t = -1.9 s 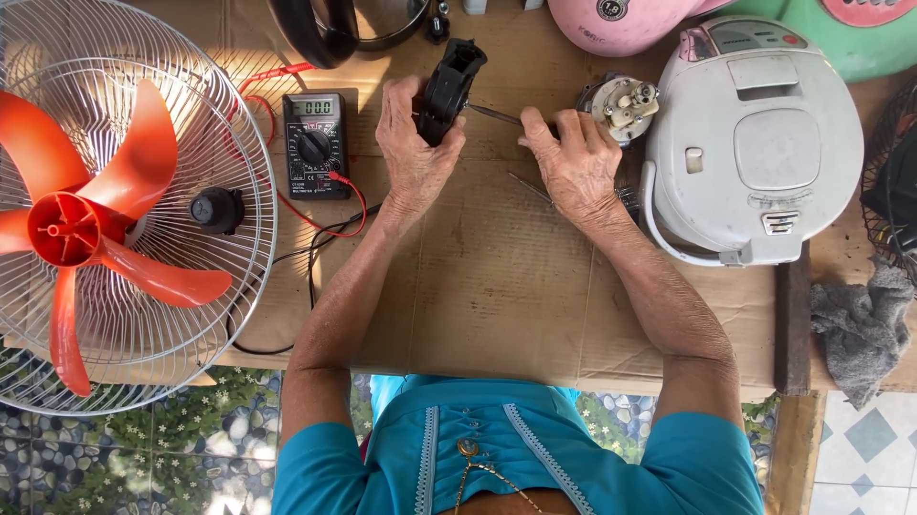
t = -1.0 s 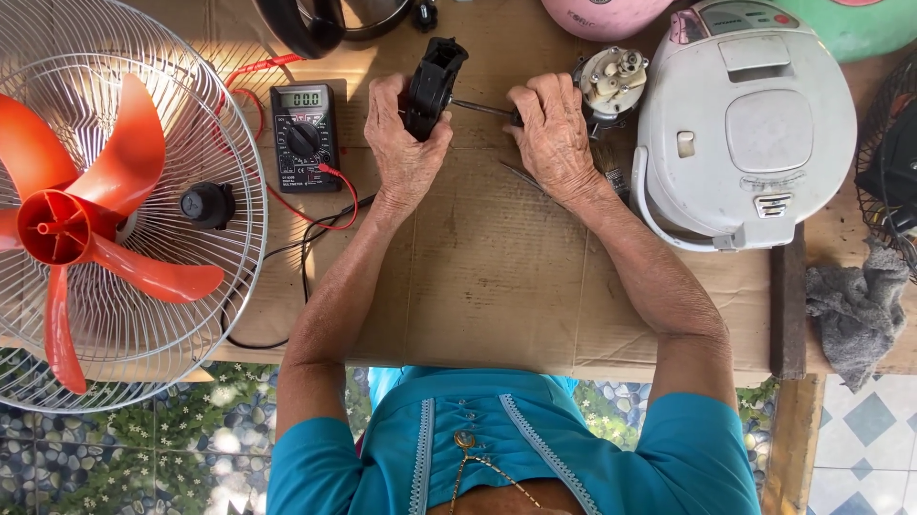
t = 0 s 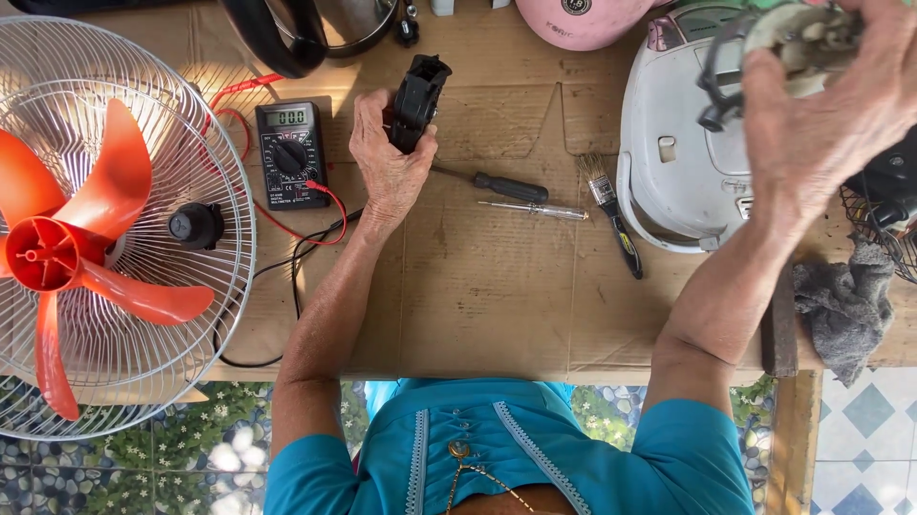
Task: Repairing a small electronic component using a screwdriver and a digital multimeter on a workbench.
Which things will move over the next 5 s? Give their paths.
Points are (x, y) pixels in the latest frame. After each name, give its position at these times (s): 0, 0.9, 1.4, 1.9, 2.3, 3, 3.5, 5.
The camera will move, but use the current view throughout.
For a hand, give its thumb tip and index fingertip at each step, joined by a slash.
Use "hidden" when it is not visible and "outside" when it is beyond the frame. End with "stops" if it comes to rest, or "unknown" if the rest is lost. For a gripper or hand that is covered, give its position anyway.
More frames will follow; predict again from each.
black-handled screwdriver: (487, 182) (487, 182) (487, 182) (487, 182) (487, 182) (487, 182) (487, 182) (516, 99)
round cream and grey motor assembly: (781, 60) (807, 98) (785, 88) (772, 80) (600, 15) hidden hidden hidden
right hand: (786, 53)/(847, 11) (805, 89)/(905, 27) (772, 90)/(860, 39) (727, 96)/outside (718, 12)/outside unknown

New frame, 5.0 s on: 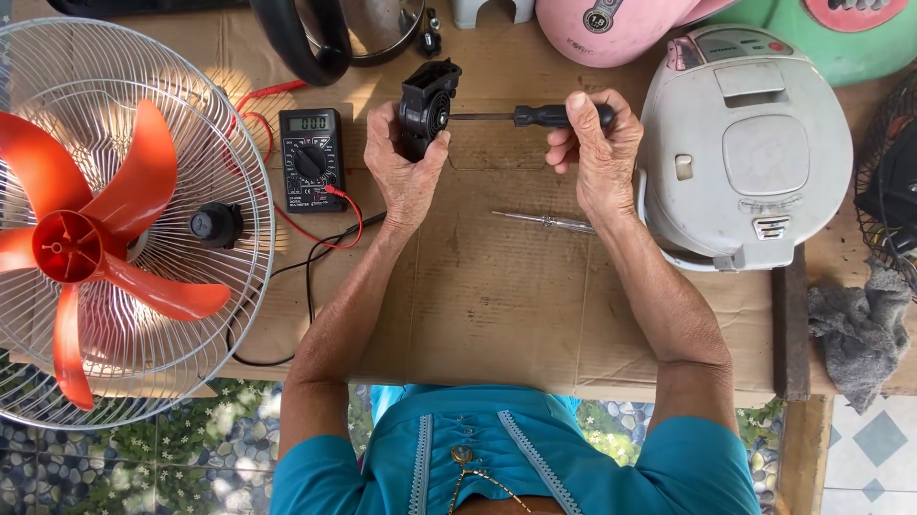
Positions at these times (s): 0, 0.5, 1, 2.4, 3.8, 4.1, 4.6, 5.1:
black-handled screwdriver: (529, 116) (510, 125) (518, 120) (524, 118) (524, 128) (524, 119) (526, 128) (522, 140)
right hand: (578, 93)/(580, 116) (552, 108)/(553, 123) (571, 100)/(560, 109) (557, 110)/(557, 91) (563, 102)/(548, 112) (543, 123)/(550, 104) (543, 122)/(538, 123) (536, 131)/(538, 145)

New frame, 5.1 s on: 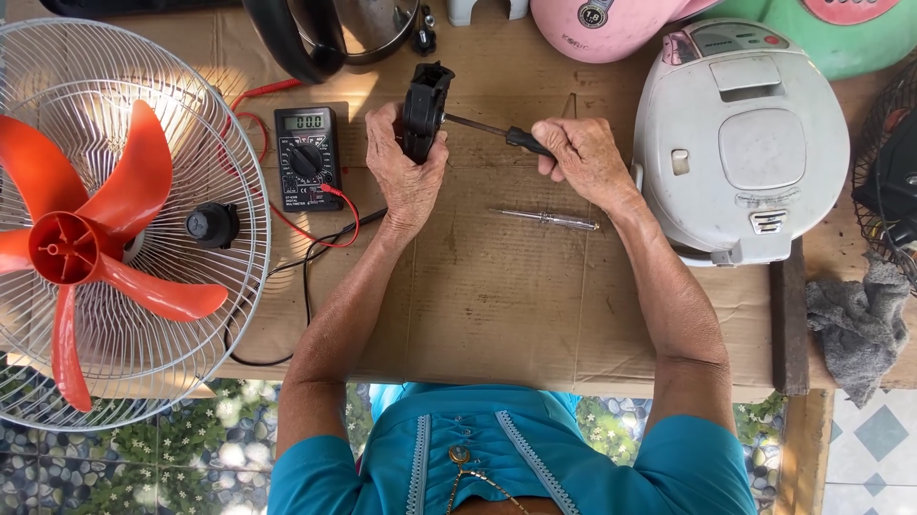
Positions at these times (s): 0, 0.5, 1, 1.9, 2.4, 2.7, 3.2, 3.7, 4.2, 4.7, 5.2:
right hand: (531, 128)/(533, 143) (524, 137)/(537, 149) (547, 116)/(540, 142) (531, 121)/(533, 157) (530, 124)/(532, 158) (523, 145)/(528, 126) (526, 139)/(529, 138) (520, 145)/(532, 123) (525, 142)/(524, 153) (526, 141)/(526, 159) (525, 146)/(529, 126)

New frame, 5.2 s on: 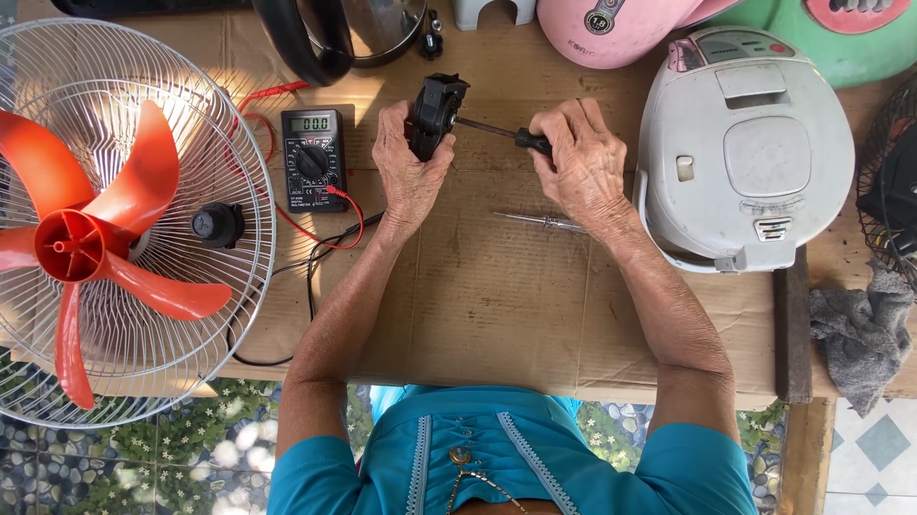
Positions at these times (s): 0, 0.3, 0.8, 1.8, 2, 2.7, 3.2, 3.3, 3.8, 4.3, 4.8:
right hand: (531, 149)/(536, 129) (525, 155)/(535, 147) (524, 154)/(538, 137) (531, 136)/(539, 116) (534, 142)/(543, 126) (535, 149)/(540, 129) (529, 152)/(543, 137) (535, 148)/(542, 133) (533, 143)/(541, 123) (529, 147)/(541, 129) (535, 158)/(541, 133)

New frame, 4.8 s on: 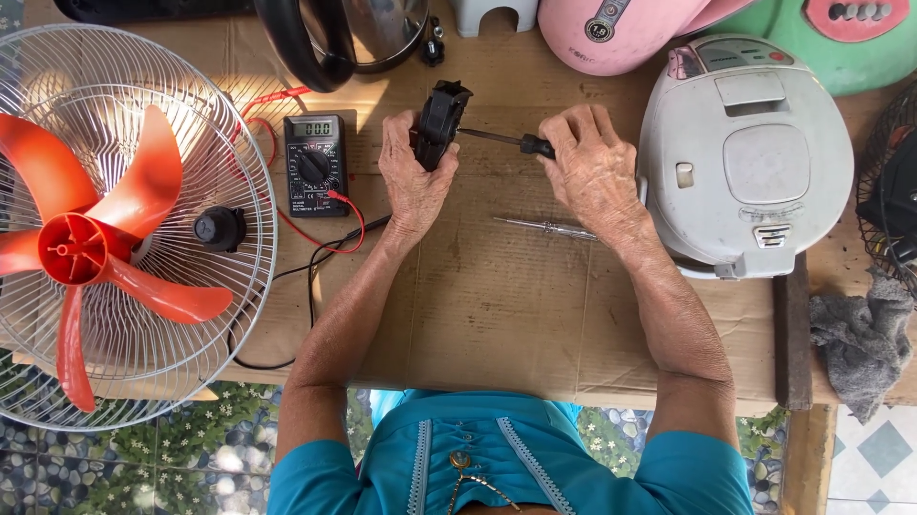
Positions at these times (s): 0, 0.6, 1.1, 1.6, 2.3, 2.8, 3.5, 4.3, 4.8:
right hand: (537, 164)/(543, 139) (528, 163)/(539, 141) (539, 155)/(546, 138) (542, 159)/(547, 140) (532, 153)/(543, 134) (535, 149)/(543, 132) (526, 157)/(535, 140) (516, 159)/(523, 145) (517, 145)/(542, 134)

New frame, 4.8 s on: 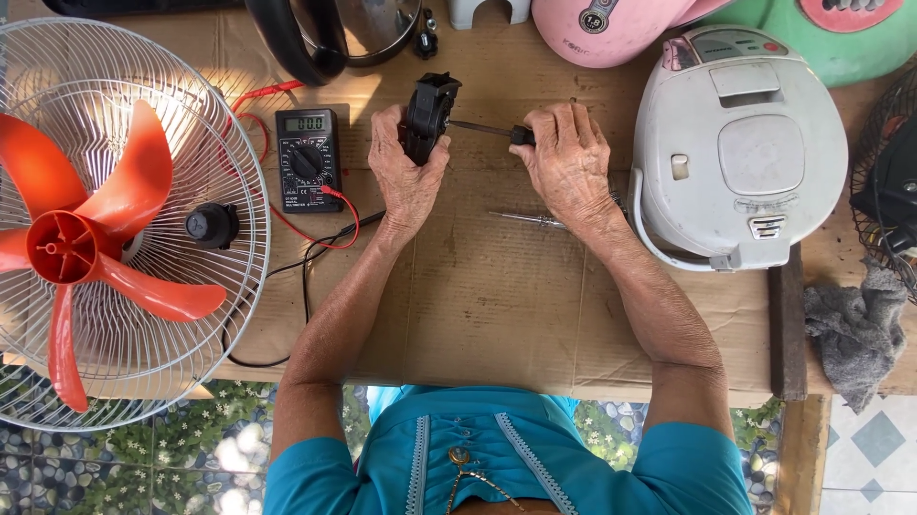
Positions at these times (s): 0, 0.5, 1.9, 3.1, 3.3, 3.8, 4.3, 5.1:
black plastic blower housing: (427, 119) (428, 119) (408, 109) (410, 111) (409, 111) (413, 111) (406, 110) (416, 114)
left hand: (442, 138)/(412, 111) (443, 139)/(413, 113) (432, 129)/(390, 107) (429, 132)/(390, 114) (427, 133)/(389, 115) (431, 133)/(392, 115) (426, 131)/(387, 114) (436, 136)/(398, 116)
right hand: (508, 138)/(532, 127) (526, 143)/(530, 125) (518, 139)/(520, 126) (540, 122)/(562, 106) (574, 95)/(550, 114) (570, 97)/(549, 111) (554, 104)/(542, 115) (553, 107)/(554, 113)

